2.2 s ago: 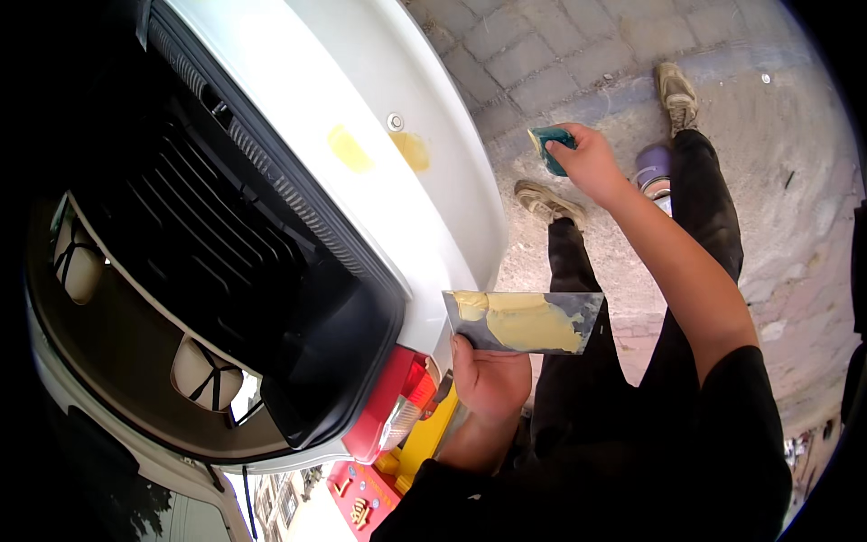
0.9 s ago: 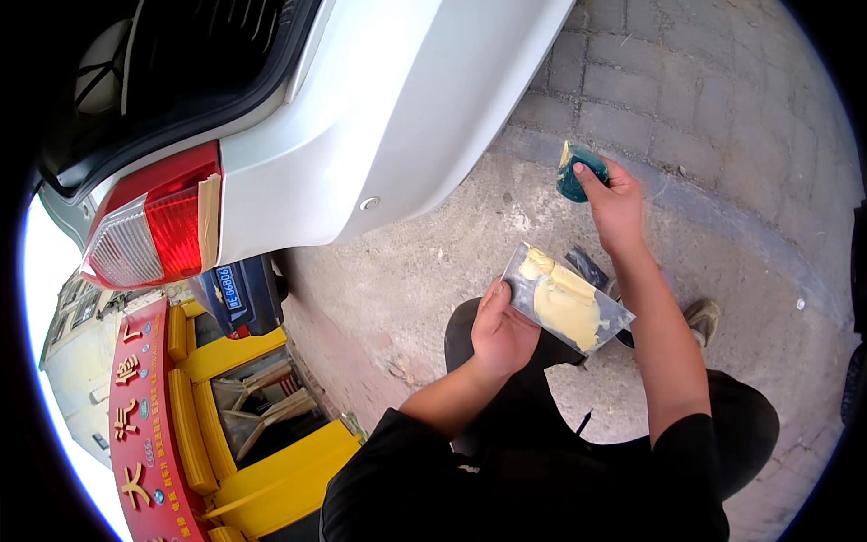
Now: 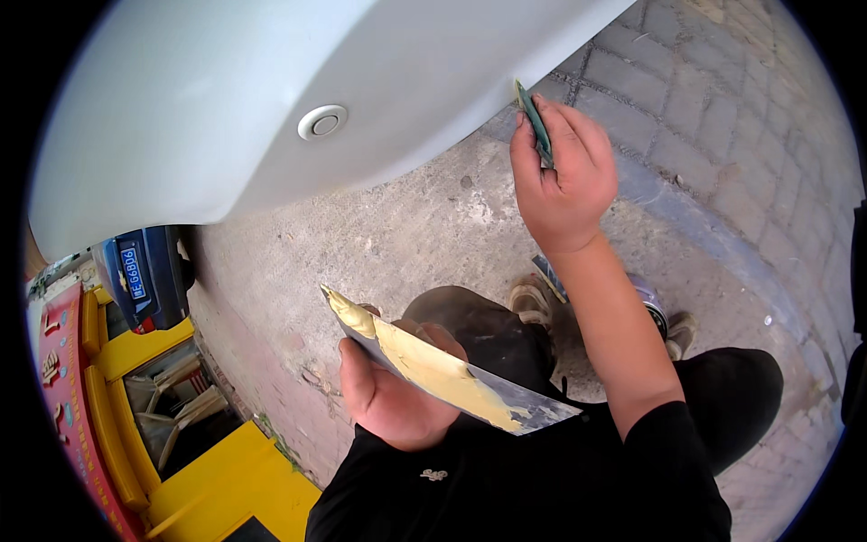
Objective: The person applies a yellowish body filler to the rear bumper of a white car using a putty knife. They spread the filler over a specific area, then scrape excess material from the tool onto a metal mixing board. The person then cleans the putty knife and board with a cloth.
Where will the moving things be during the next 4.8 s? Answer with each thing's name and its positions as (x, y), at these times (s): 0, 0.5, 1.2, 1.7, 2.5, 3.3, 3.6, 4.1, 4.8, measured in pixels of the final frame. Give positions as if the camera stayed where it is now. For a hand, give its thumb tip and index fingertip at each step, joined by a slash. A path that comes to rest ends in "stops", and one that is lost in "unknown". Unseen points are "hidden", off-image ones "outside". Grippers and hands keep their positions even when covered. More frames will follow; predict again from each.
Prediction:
teal plastic filler spreader: (534, 125) (521, 158) (562, 151) (635, 260) (691, 330) (677, 352) (593, 158) (513, 128) (524, 119)
metal mixing board with yellow filler: (440, 373) (432, 342) (475, 326) (523, 213) (616, 246) (494, 261) (488, 335) (476, 348) (472, 341)
left hand: (333, 348)/(355, 300) (341, 306)/(368, 260) (367, 289)/(402, 232) (445, 311)/(446, 233) (556, 354)/(554, 255) (435, 374)/(414, 285) (416, 404)/(399, 347) (394, 392)/(397, 350) (389, 389)/(387, 346)
right hand: (524, 123)/(538, 103) (512, 159)/(519, 138) (553, 148)/(567, 125) (636, 262)/(647, 233) (670, 329)/(698, 292) (664, 333)/(683, 310) (588, 162)/(593, 137) (523, 145)/(521, 111) (524, 121)/(523, 97)

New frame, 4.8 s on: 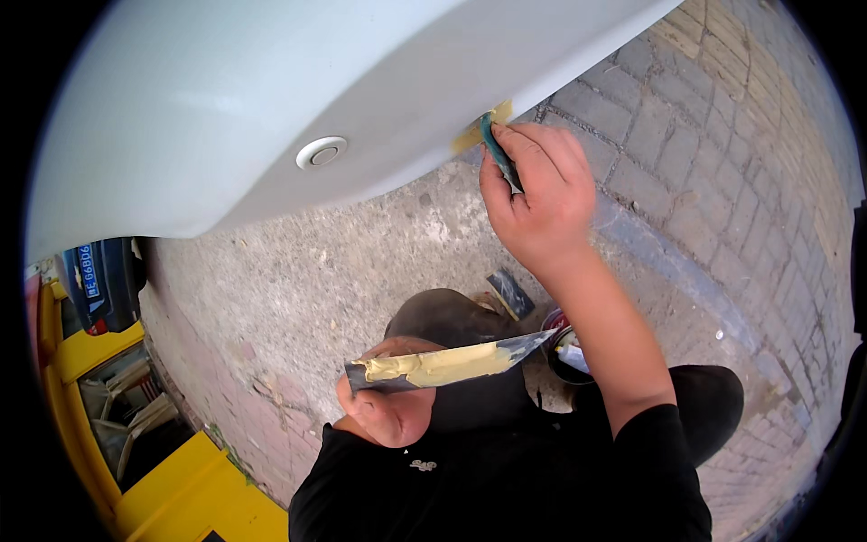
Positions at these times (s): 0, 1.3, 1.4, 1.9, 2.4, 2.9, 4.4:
teal plastic filler spreader: (500, 152) (516, 139) (504, 141) (481, 154) (558, 134) (457, 169) (539, 139)
metal mixing board with yellow filler: (444, 364) (439, 356) (439, 353) (446, 352) (438, 352) (438, 350) (414, 354)
left hand: (364, 412)/(365, 372) (351, 394)/(356, 347) (350, 391)/(355, 343) (354, 392)/(364, 342) (347, 388)/(358, 339) (345, 385)/(362, 336) (327, 391)/(339, 333)
right hand: (499, 153)/(502, 130) (520, 144)/(523, 120) (514, 153)/(514, 131) (487, 165)/(487, 140) (549, 134)/(557, 111) (467, 185)/(463, 159) (525, 145)/(540, 128)

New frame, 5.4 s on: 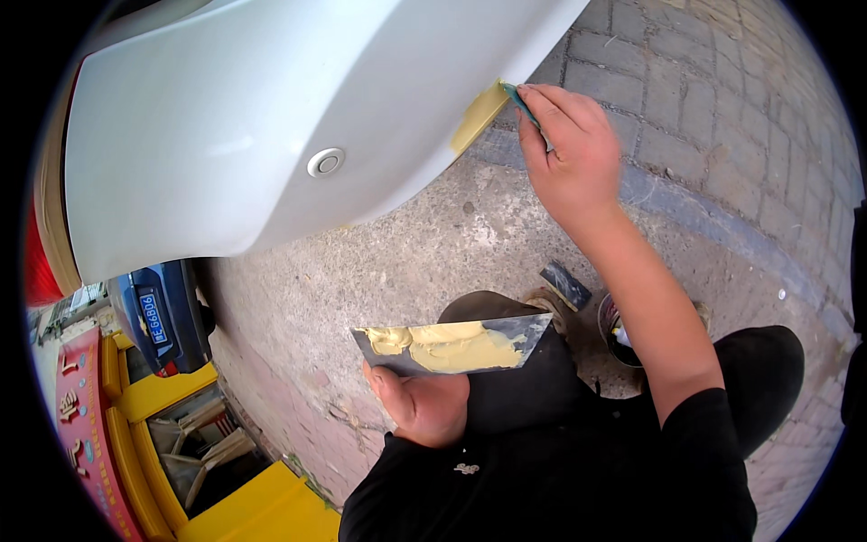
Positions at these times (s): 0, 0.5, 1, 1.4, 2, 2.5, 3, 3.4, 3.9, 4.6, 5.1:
teal plastic filler spreader: (524, 111) (473, 175) (491, 131) (453, 196) (475, 176) (540, 146) (508, 162) (507, 145) (499, 160) (560, 185) (566, 216)
metal mixing board with yellow filler: (451, 346) (455, 338) (458, 335) (464, 331) (469, 332) (461, 329) (464, 329) (461, 324) (458, 327) (572, 283) (588, 278)
left hand: (369, 379)/(373, 333) (374, 370)/(385, 322) (374, 366)/(384, 321) (379, 361)/(392, 315) (383, 361)/(395, 315) (375, 360)/(385, 309) (376, 359)/(388, 306) (371, 356)/(388, 300) (369, 358)/(382, 303) (479, 293)/(518, 253) (500, 281)/(534, 246)
right hand: (527, 124)/(527, 93) (489, 189)/(481, 162) (496, 147)/(494, 115) (475, 208)/(463, 183) (481, 185)/(473, 161) (527, 151)/(528, 133) (503, 155)/(502, 140) (501, 147)/(498, 135) (492, 164)/(489, 149) (567, 181)/(556, 148) (557, 256)/(548, 205)

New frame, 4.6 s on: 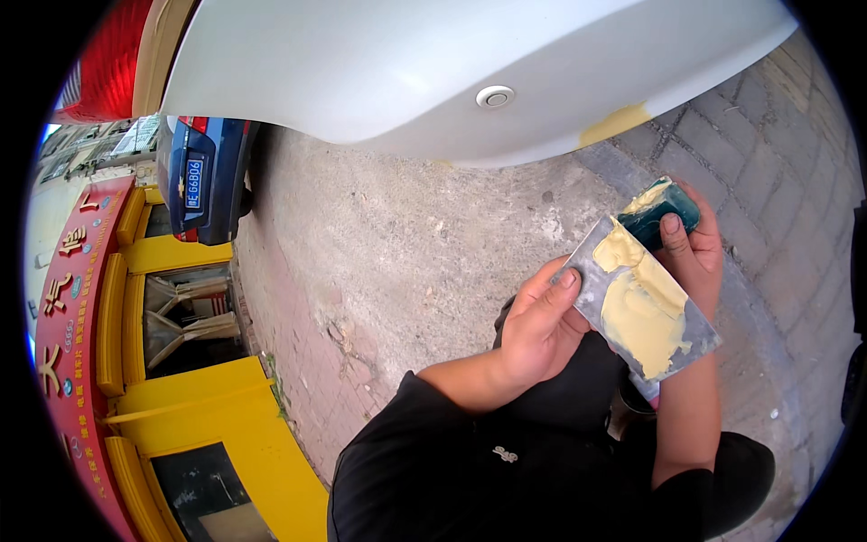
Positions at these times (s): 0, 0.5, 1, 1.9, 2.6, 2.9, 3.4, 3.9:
teal plastic filler spreader: (658, 214) (658, 242) (654, 258) (669, 210) (742, 218) (652, 254) (668, 247) (705, 243)
metal mixing board with yellow filler: (637, 301) (652, 303) (644, 304) (644, 303) (578, 238) (603, 237) (639, 227) (671, 213)
left hand: (557, 274)/(601, 255) (580, 271)/(618, 255) (566, 274)/(613, 253) (577, 265)/(612, 254) (510, 274)/(529, 231) (536, 281)/(551, 237) (590, 284)/(601, 231) (627, 264)/(632, 217)
right hand: (667, 214)/(666, 182) (636, 272)/(649, 226) (599, 316)/(630, 233) (673, 222)/(680, 192) (735, 231)/(749, 201) (666, 280)/(655, 243) (688, 265)/(685, 225) (725, 266)/(723, 223)

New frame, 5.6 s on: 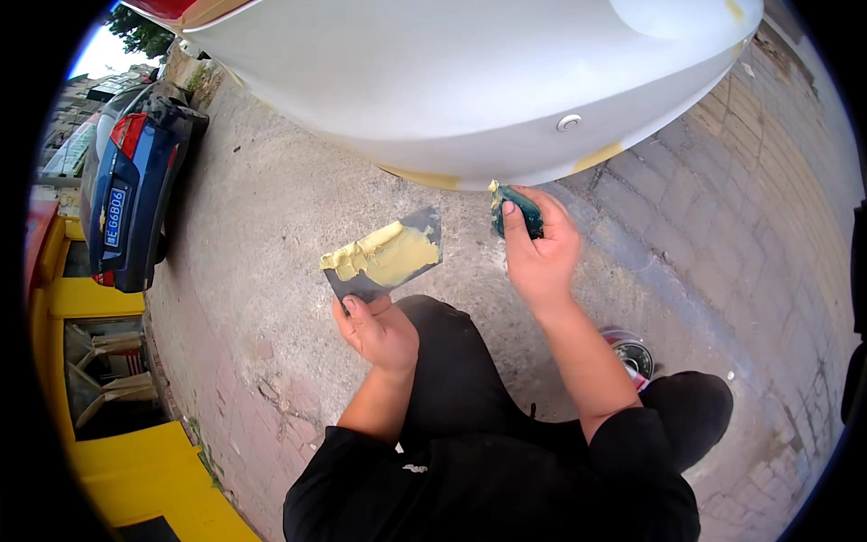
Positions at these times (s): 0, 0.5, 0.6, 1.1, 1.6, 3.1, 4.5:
teal plastic filler spreader: (515, 213) (510, 215) (507, 212) (508, 213) (508, 206) (481, 204) (475, 196)
metal mixing board with yellow filler: (385, 256) (350, 266) (343, 273) (341, 282) (338, 287) (335, 293) (341, 284)
left hand: (348, 303)/(355, 274) (302, 289)/(314, 263) (296, 295)/(307, 267) (290, 301)/(304, 272) (287, 306)/(299, 276) (284, 311)/(298, 280) (293, 300)/(305, 274)
right hand: (515, 207)/(521, 193) (512, 209)/(519, 206) (508, 209)/(515, 205) (507, 208)/(515, 203) (508, 200)/(516, 195) (477, 200)/(480, 193) (473, 195)/(477, 187)

